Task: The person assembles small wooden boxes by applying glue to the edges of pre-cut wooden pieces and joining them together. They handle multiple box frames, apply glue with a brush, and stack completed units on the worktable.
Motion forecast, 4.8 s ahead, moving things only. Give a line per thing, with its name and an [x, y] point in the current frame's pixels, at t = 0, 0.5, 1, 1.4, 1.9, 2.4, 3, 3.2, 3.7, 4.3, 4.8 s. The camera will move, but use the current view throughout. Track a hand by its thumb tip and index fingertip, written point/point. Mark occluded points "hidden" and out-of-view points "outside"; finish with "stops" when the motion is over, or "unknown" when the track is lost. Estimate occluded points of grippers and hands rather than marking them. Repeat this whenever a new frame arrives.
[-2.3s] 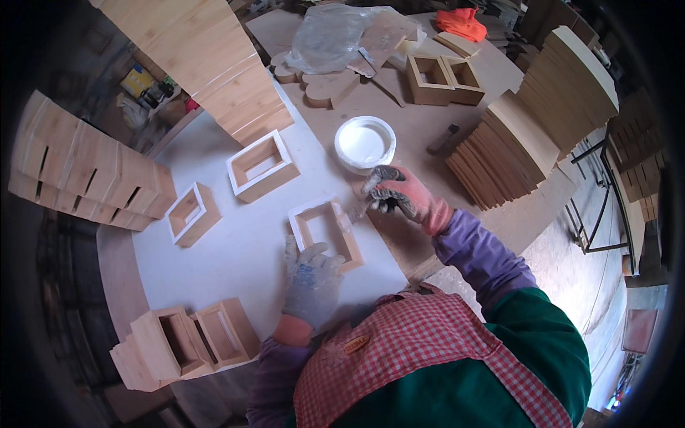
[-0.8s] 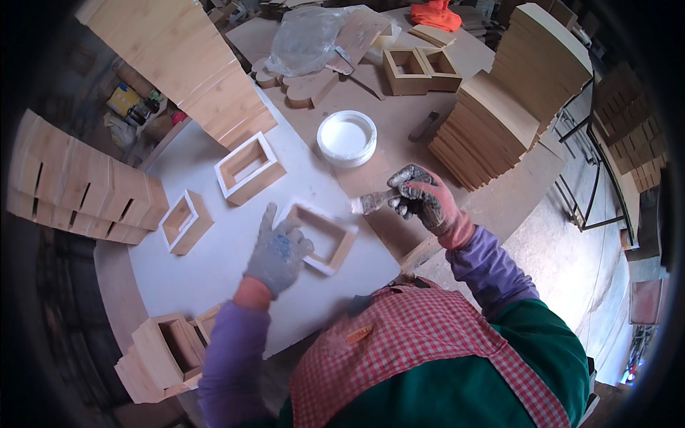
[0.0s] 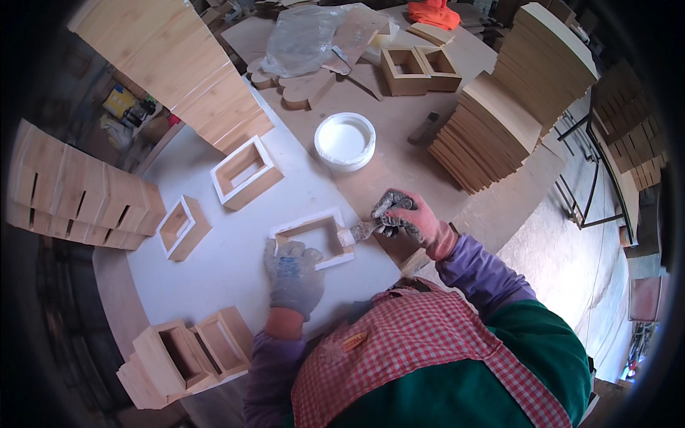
glue brush: [366, 228] [369, 224] [369, 237] [348, 171] [358, 139] [360, 142] [361, 135] [358, 145] [342, 193] [346, 186] [366, 221]
small wooden box frame: [311, 241] [313, 239] [311, 240] [312, 240] [202, 260] stops
large wooden box frame: [225, 340] [225, 340] [225, 340] [225, 340] [225, 340] [247, 316] [291, 260] [312, 236] [313, 233] [314, 236] [316, 242]
left hand: [318, 270]/[318, 260] [319, 267]/[317, 257] [320, 267]/[316, 257] [323, 266]/[321, 257] [216, 284]/[201, 271] [270, 324]/[246, 310] [286, 278]/[256, 252] [304, 252]/[275, 222] [306, 246]/[278, 214] stops
right hand: [387, 210]/[379, 204] [376, 230]/[371, 221] [380, 243]/[374, 234] [364, 157]/[361, 149] [381, 134]/[377, 126] [364, 138]/[363, 127] [376, 112]/[375, 117] [374, 119]/[370, 126] [367, 170]/[357, 170] [358, 175]/[354, 168] [374, 232]/[369, 224]

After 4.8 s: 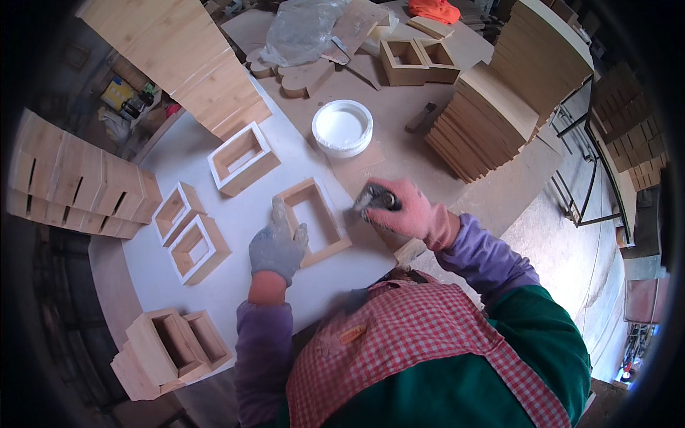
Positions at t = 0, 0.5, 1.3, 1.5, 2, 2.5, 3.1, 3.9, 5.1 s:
glue brush: [362, 205] [372, 236] [362, 206] [364, 191] [365, 207] [355, 181] [360, 126] [351, 130] [359, 212]
large wooden box frame: [311, 221] [306, 231] [311, 219] [312, 222] [314, 227] [309, 221] [300, 214] [312, 206] [311, 211]
left hand: [301, 230]/[274, 199] [298, 250]/[306, 240] [333, 255]/[331, 239] [333, 255]/[331, 239] [333, 255]/[329, 239] [333, 253]/[329, 237] [330, 260]/[308, 233] [331, 261]/[328, 245] [329, 259]/[326, 242]
right hand: [370, 217]/[365, 209] [393, 222]/[384, 213] [386, 186]/[377, 182] [379, 181]/[371, 176] [377, 217]/[372, 208] [361, 166]/[354, 166] [361, 123]/[361, 113] [366, 104]/[361, 112] [370, 196]/[361, 189]

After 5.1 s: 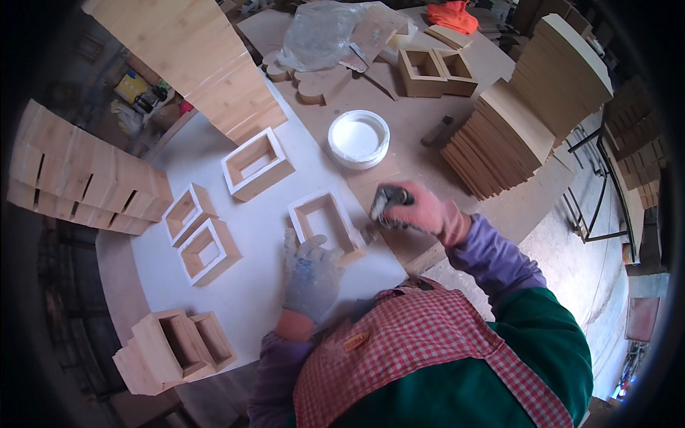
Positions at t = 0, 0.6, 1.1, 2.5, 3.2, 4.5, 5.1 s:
glue brush: [371, 226] [380, 242] [381, 197] [368, 208] [354, 171] [348, 163] [375, 145]
large wooden box frame: [326, 228] [326, 230] [319, 235] [320, 234] [319, 232] [270, 189] [270, 189]
large wooden box frame: [172, 345] [172, 345] [172, 345] [172, 345] [172, 345] [172, 345] [187, 339]
left hand: [339, 270]/[337, 253] [325, 257]/[329, 238] [318, 264]/[319, 252] [330, 260]/[326, 252] [330, 261]/[325, 250] [228, 350]/[213, 365] [227, 369]/[208, 366]
right hand: [383, 210]/[375, 202] [394, 255]/[386, 243] [414, 187]/[404, 183] [383, 216]/[378, 207] [369, 157]/[365, 152] [388, 144]/[371, 140] [415, 136]/[401, 131]

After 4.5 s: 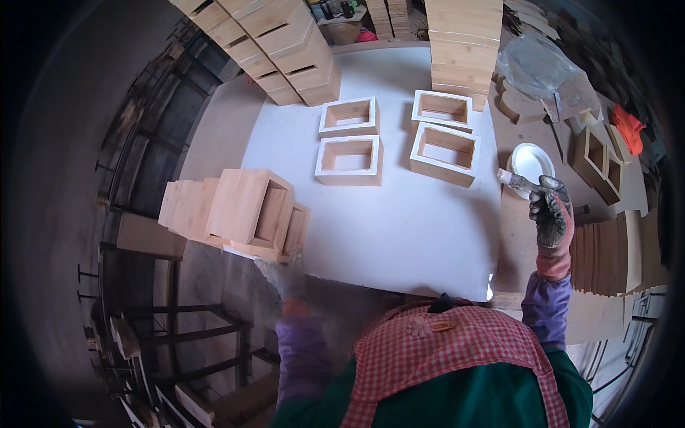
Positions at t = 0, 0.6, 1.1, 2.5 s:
glue brush: [518, 182] [544, 185] [536, 176] [506, 214]
large wooden box frame: [252, 212] [268, 215] [392, 239] [468, 233]
small wooden box frame: [294, 231] [303, 236] [343, 240] [359, 245]
left hand: [289, 250]/[264, 252] [276, 264]/[260, 249] [358, 281]/[358, 268] [447, 237]/[445, 196]
right hand: [554, 192]/[543, 180] [573, 202]/[565, 191] [545, 180]/[547, 172] [536, 210]/[526, 206]

